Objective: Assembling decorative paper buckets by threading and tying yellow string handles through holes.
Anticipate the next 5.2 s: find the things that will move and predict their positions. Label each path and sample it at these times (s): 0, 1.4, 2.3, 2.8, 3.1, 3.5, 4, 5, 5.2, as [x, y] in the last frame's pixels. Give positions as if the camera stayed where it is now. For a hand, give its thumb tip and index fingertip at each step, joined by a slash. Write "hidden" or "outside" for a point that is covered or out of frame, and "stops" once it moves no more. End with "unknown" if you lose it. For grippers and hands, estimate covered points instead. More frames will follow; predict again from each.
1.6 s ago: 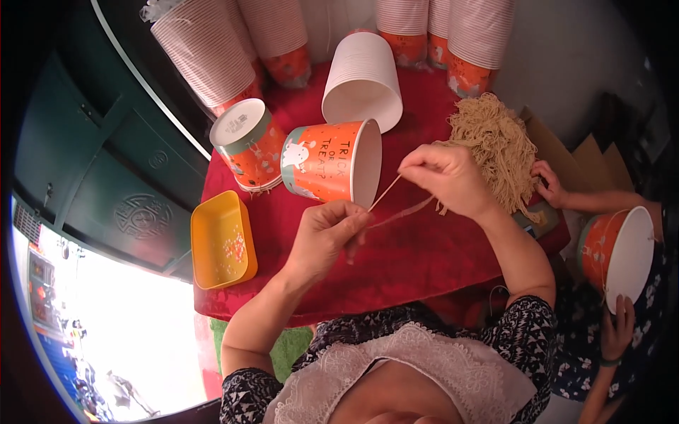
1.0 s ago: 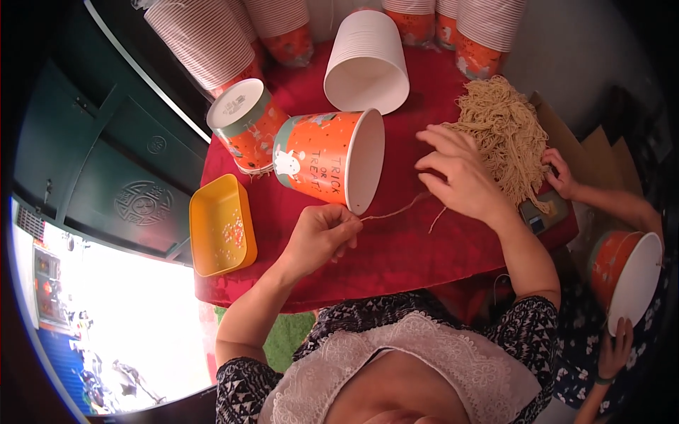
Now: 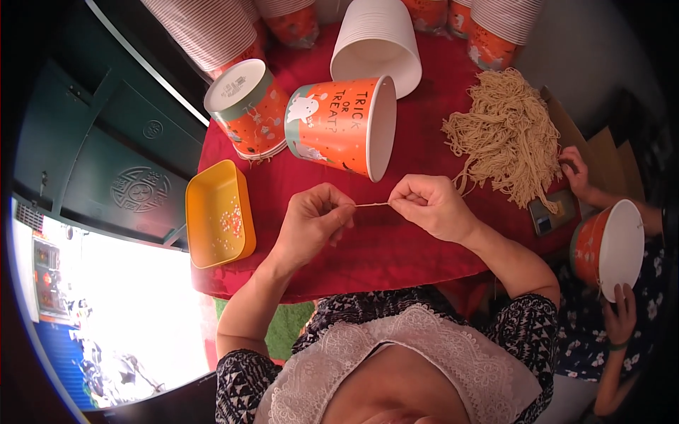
orange trick-or-treat paper bucket: [343, 126] [343, 126] [343, 126] [343, 126] [343, 126] [343, 126] [343, 126] [371, 162] [398, 159]
piece of yellow string: [372, 205] [399, 211] [393, 204] [389, 197] [391, 197] [392, 205] [437, 200] [454, 195] [460, 205]
left hand: [351, 206]/[349, 210] [370, 203]/[382, 209] [358, 221]/[364, 231] [338, 221]/[341, 232] [339, 221]/[341, 228] [346, 222]/[343, 229] [356, 233]/[352, 235] [345, 220]/[342, 228] [351, 220]/[347, 230]
right hand: [393, 204]/[394, 207] [416, 184]/[408, 182] [424, 189]/[424, 189] [439, 178]/[438, 179] [442, 177]/[441, 178] [435, 193]/[435, 187] [366, 226]/[366, 221] [376, 222]/[376, 213] [357, 235]/[365, 215]

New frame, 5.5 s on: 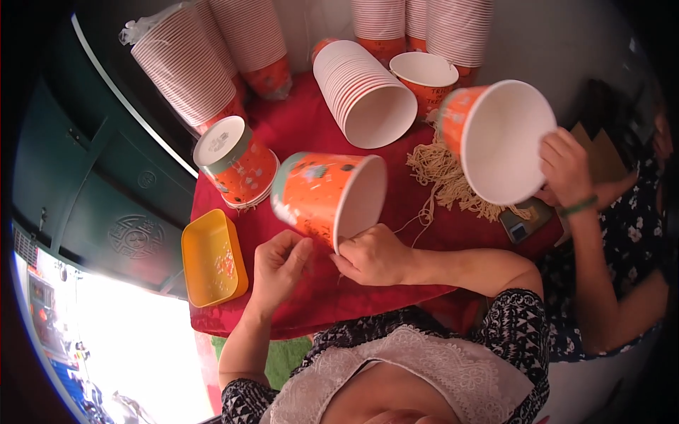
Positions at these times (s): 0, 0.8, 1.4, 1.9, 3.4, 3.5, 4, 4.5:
orange trick-or-treat paper bucket: [329, 198] [316, 175] [313, 158] stops
orange paper bucket with string handle: [423, 81] [423, 81] [428, 84] [440, 61] [384, 240] stops
left hand: [309, 240]/[309, 254] [322, 219]/[320, 223] [312, 218]/[314, 231] [325, 222]/[325, 237] [383, 182]/[388, 175] [383, 179]/[386, 176] [380, 175]/[381, 174] [377, 172]/[378, 173]
right hand: [336, 259]/[346, 252] [353, 244]/[356, 228] [465, 70]/[469, 76] [472, 75]/[473, 75] [413, 182]/[415, 174] [402, 179]/[404, 173] [406, 169]/[412, 168] [407, 173]/[410, 172]

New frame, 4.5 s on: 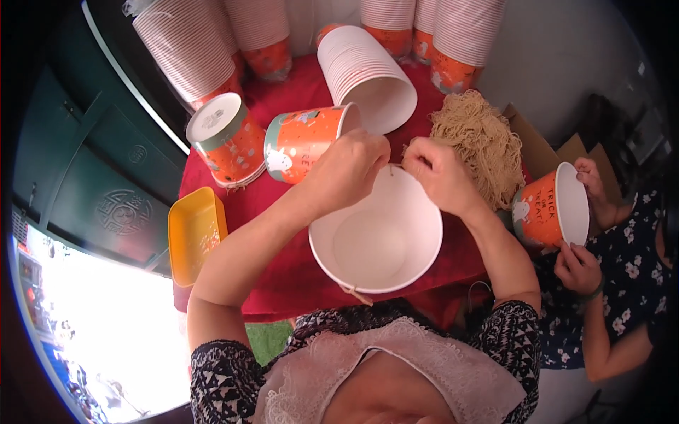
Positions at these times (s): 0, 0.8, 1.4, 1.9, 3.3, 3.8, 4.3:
orange trick-or-treat paper bucket: [307, 139] [307, 139] [307, 139] [307, 139] [307, 139] [311, 147] [367, 158]
orange paper bucket with string handle: [376, 231] [367, 229] [367, 227] [369, 218] [133, 136] [120, 142] [137, 132]
left hand: [376, 158]/[377, 159] [340, 274]/[338, 253] [343, 274]/[347, 271] [336, 263]/[340, 261] [100, 187]/[95, 185] [97, 172]/[93, 170] [115, 155]/[109, 153]
right hand: [406, 161]/[409, 161] [373, 292]/[380, 275] [378, 272]/[381, 271] [381, 269]/[391, 268] [332, 194]/[329, 172] [359, 144]/[357, 124] [421, 144]/[413, 126]

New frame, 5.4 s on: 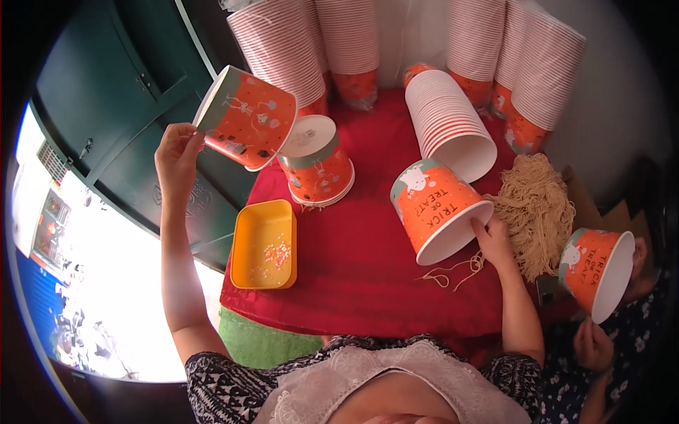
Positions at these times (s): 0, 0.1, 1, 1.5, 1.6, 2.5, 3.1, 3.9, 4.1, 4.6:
orange paper bucket with string handle: [246, 118] [251, 116] [280, 123] [304, 132] [306, 135] [312, 149] stops
left hand: [199, 133]/[196, 131] [201, 131]/[199, 129] [239, 129]/[232, 124] [274, 130]/[264, 120] [278, 134]/[268, 124] [291, 150]/[279, 142] [291, 153]/[279, 144] [279, 155]/[273, 149] [270, 158]/[273, 132] [362, 212]/[375, 179]

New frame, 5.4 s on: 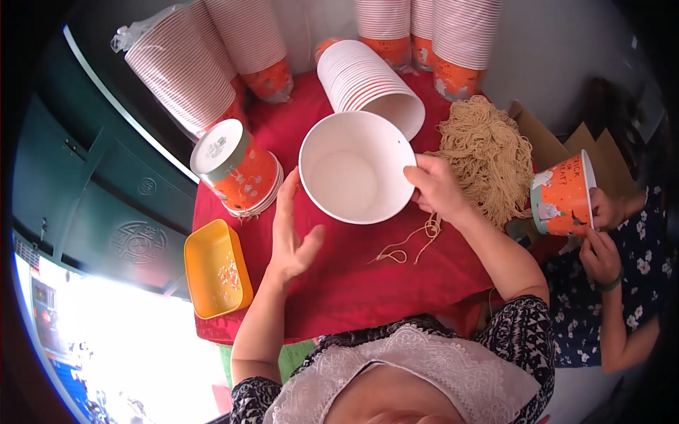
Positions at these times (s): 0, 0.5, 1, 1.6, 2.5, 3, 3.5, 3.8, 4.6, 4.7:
orange trick-or-treat paper bucket: [356, 167] [333, 182] stops
piece of yellow string: [406, 245] [406, 245] [392, 254] [386, 244] [361, 243] [421, 244] [347, 240] [343, 238] [347, 244] [348, 248]
left hand: [320, 230]/[294, 173] [348, 232]/[280, 173] [350, 220]/[286, 182] [320, 250]/[308, 241] [325, 262]/[327, 264] [350, 264]/[350, 256] [333, 241]/[331, 244] [322, 232]/[328, 239] [326, 248]/[324, 248] [315, 244]/[314, 246]
right hand: [403, 169]/[394, 175] [404, 147]/[386, 168] [393, 247]/[387, 237] [391, 233]/[394, 231] [404, 229]/[406, 228] [354, 258]/[340, 238] [352, 241]/[352, 242] stops

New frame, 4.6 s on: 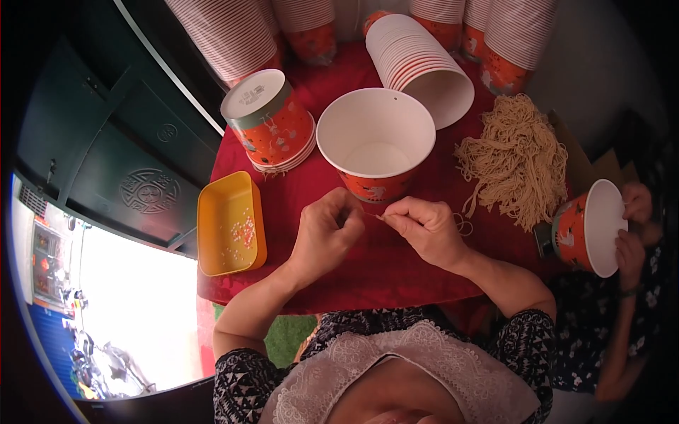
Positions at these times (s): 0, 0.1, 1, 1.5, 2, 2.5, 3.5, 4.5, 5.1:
orange trick-or-treat paper bucket: [376, 143] [376, 143] [391, 163] [396, 164] stops
piece of yellow string: [380, 217] [381, 221] [423, 218] [413, 242] [391, 248] [406, 239] [415, 231] [410, 220] [465, 220]
left hand: [355, 219]/[353, 219] [344, 213]/[342, 215] [375, 209]/[378, 198] [412, 229]/[395, 261] [381, 242]/[376, 246] [355, 204]/[358, 181] [369, 216]/[372, 197] [370, 201]/[380, 192] [402, 209]/[414, 203]
right hand: [389, 218]/[387, 221] [390, 217]/[389, 219] [429, 225]/[440, 235] [411, 247]/[421, 256] [393, 255]/[400, 256] [408, 252]/[425, 261] [417, 241]/[433, 253] [411, 229]/[425, 237] [411, 221]/[419, 221]

